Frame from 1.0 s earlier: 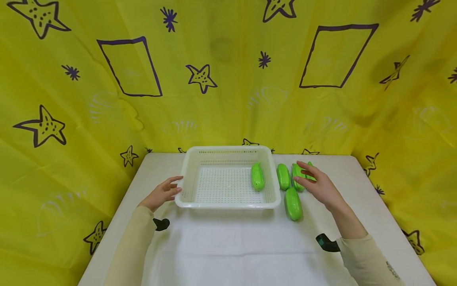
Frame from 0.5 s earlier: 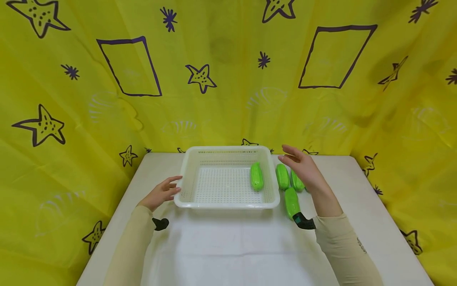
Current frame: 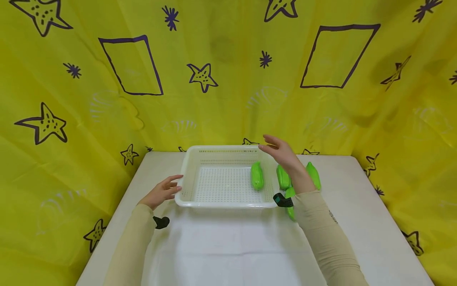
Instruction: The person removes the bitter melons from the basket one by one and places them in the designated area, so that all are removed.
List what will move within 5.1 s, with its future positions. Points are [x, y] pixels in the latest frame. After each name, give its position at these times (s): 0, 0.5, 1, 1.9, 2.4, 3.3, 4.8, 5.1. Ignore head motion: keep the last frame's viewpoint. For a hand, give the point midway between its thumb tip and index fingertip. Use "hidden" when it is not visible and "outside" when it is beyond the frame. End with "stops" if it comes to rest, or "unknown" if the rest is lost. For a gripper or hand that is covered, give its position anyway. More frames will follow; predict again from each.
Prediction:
green bitter melon: [257, 176] [257, 176] [257, 176] [257, 176] [252, 177] [242, 176] [237, 177] [238, 177]
right hand: [265, 141] [253, 146] [250, 153] [248, 162] [246, 163] [243, 162] [240, 169] [237, 173]

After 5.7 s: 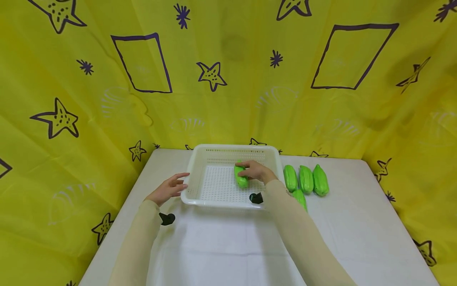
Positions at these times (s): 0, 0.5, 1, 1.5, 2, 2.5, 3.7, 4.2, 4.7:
green bitter melon: [241, 176] [240, 171] [239, 160] [250, 153] [260, 160] [276, 169] [310, 190] [318, 199] [321, 209]
right hand: [240, 171] [238, 165] [238, 157] [250, 148] [260, 154] [278, 163] [313, 183] [321, 192] [322, 202]

